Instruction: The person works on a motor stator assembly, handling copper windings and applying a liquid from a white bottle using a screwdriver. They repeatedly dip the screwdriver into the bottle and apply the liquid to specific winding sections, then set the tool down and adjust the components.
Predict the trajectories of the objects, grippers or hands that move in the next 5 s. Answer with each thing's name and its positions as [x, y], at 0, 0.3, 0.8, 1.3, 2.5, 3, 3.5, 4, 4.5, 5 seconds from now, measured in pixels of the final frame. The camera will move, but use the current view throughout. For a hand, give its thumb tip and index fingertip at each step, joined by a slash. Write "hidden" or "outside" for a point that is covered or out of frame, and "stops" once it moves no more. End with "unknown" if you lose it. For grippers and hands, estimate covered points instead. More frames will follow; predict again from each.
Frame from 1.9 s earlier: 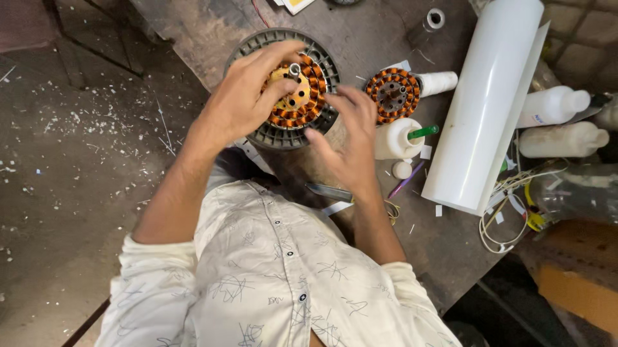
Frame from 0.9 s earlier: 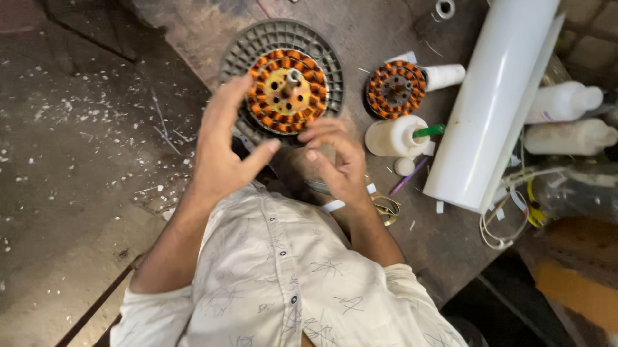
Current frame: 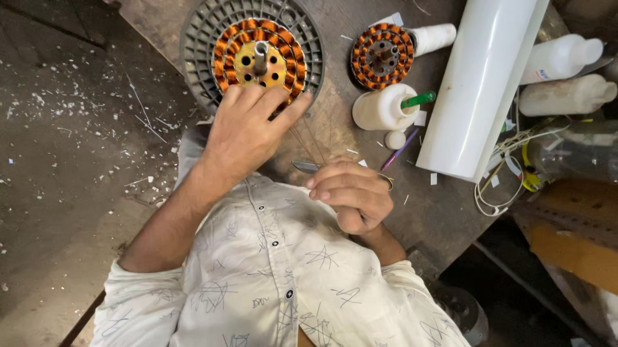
bunch of copper lead wires: [307, 147] [321, 157] [287, 153] [294, 162] hidden [296, 146] [306, 162] [318, 151] [321, 118] [309, 112]
left hand: [282, 119]/[301, 101] [293, 138]/[301, 126] [299, 203]/[304, 198] [313, 219]/[317, 211] [302, 151]/[306, 142] [304, 181]/[312, 170] [312, 216]/[317, 207] [275, 117]/[308, 87] [295, 115]/[305, 86] [291, 113]/[305, 86]
right hand: [338, 191]/[323, 193] [388, 211]/[378, 223] [347, 186]/[347, 163] [319, 128]/[281, 137] [538, 247]/[498, 249] [271, 126]/[272, 107] [277, 127]/[278, 112] [296, 130]/[292, 120] [370, 133]/[352, 129] [299, 165]/[296, 150]

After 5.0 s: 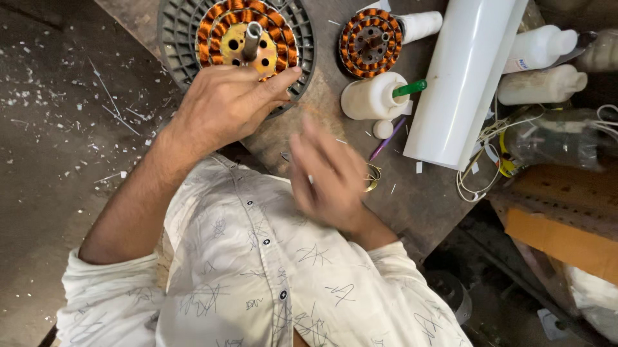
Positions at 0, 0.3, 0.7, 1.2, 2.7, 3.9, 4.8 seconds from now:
large copper-wound stator: [247, 46] [247, 45] [249, 45] [251, 45] [239, 56] stops
bunch of copper lead wires: [300, 101] [293, 97] hidden hidden [282, 125] stops
open white plastic bottle: [374, 97] [374, 97] [374, 97] [374, 97] [374, 97] [374, 97] [372, 125]
green-handled screwdriver: [403, 91] [403, 91] [403, 91] [403, 91] hidden [396, 118] [387, 163]
left hand: [280, 101]/[297, 73] [279, 100]/[298, 69] [273, 104]/[302, 78] [277, 100]/[307, 81] [322, 181]/[349, 171] [353, 142]/[360, 79] [365, 132]/[392, 115]
right hand: [293, 157]/[290, 142] [299, 111]/[299, 102] [297, 111]/[299, 109] [300, 107]/[300, 100] [325, 181]/[329, 179] [388, 120]/[400, 113] [368, 166]/[384, 159]

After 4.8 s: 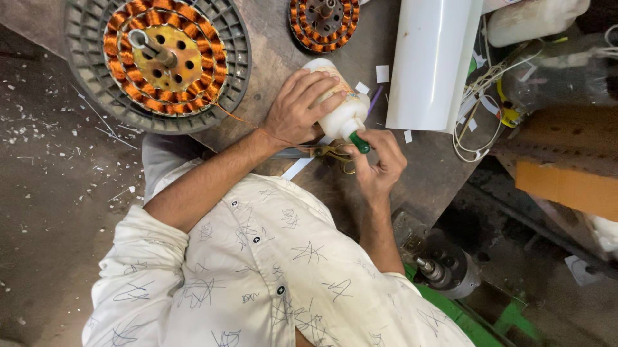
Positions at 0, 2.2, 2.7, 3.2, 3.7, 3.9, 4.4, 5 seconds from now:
large copper-wound stator: [165, 57] [179, 38] [197, 54] stops
bunch of copper lead wires: [251, 126] [251, 126] [246, 108] [248, 127] [245, 129] [244, 130] [242, 129] [239, 124]
open white plastic bottle: [335, 101] [313, 93] stops
green-handled screwdriver: [357, 141] [360, 94] [302, 77] [287, 71] [287, 71] [287, 75] [282, 92] [307, 121]
left hand: [334, 109]/[355, 86] [184, 96]/[104, 19] [253, 155]/[261, 138] [250, 171]/[257, 164] [247, 171]/[254, 165] stops
right hand: [345, 145]/[361, 134] [440, 81]/[423, 78] [388, 47]/[378, 50] [371, 36]/[359, 47] [370, 38]/[359, 51] [370, 38]/[360, 47] [368, 62]/[360, 67] [386, 106]/[375, 108]

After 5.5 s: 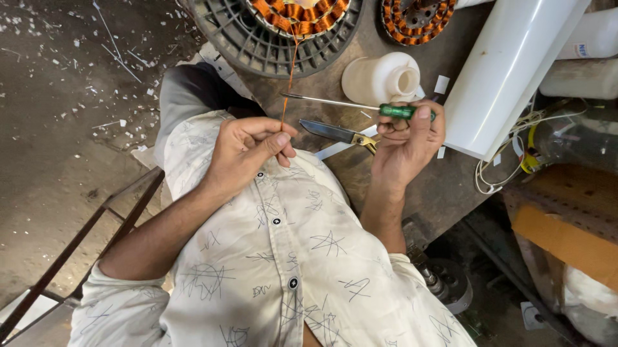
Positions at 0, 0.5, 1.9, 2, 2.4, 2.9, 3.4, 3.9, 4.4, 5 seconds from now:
open white plastic bottle: [380, 81] [380, 81] [380, 81] [380, 81] [380, 81] [380, 81] [387, 93] [377, 90] [388, 84] [386, 86]
green-handled screwdriver: [367, 107] [371, 102] [378, 111] [377, 111] [364, 109] [464, 134] [409, 143] [384, 143] [458, 122] [450, 129]
left hand: [284, 137]/[294, 135] [284, 133]/[289, 129] [284, 135]/[288, 130] [283, 135]/[287, 130] [283, 137]/[287, 132] [309, 122]/[311, 92] [403, 113]/[433, 67] [380, 92]/[418, 79] [385, 113]/[415, 42] [286, 121]/[303, 125]
right hand: [432, 108]/[419, 108] [437, 108]/[422, 107] [441, 121]/[428, 117] [440, 117]/[426, 115] [421, 114]/[409, 111] [526, 162]/[518, 156] [408, 141]/[418, 144] [379, 143]/[388, 139] [485, 129]/[495, 131] [511, 147]/[496, 150]

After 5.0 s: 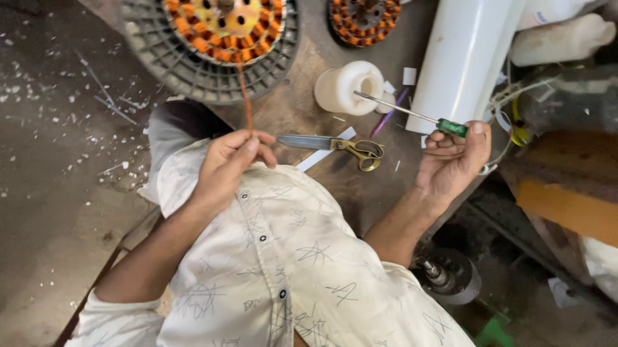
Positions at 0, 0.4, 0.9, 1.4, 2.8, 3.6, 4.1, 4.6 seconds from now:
bunch of copper lead wires: [246, 100] [253, 105] stops
green-handled screwdriver: [421, 118] [349, 121] [344, 123] [340, 125] [338, 94] [346, 97] [333, 97] [348, 103]
left hand: [257, 140]/[275, 140] [260, 157]/[278, 160] [262, 159]/[278, 163] [262, 160]/[278, 165] [259, 163]/[272, 161] stops
right hand: [483, 125]/[469, 130] [403, 109]/[394, 115] [395, 106]/[389, 113] [388, 108]/[385, 112] [389, 85]/[385, 93] [401, 89]/[398, 95] [385, 87]/[383, 91] [399, 108]/[406, 103]

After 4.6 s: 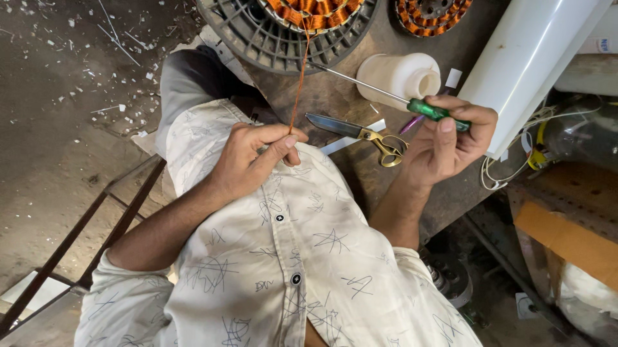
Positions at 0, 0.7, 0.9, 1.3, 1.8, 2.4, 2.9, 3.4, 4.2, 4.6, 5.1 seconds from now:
green-handled screwdriver: [398, 98] [391, 92] [396, 92] [388, 91] [384, 88] [372, 115] [373, 123] [371, 121] [364, 126] [370, 128] [358, 126]
right hand: [453, 115]/[460, 112] [451, 99]/[444, 98] [457, 98]/[446, 100] [443, 92]/[436, 94] [441, 92]/[433, 96] [427, 113]/[422, 113] [428, 119]/[422, 119] [424, 118]/[419, 118] [417, 128]/[410, 128] [423, 128]/[417, 129] [408, 123]/[398, 126]

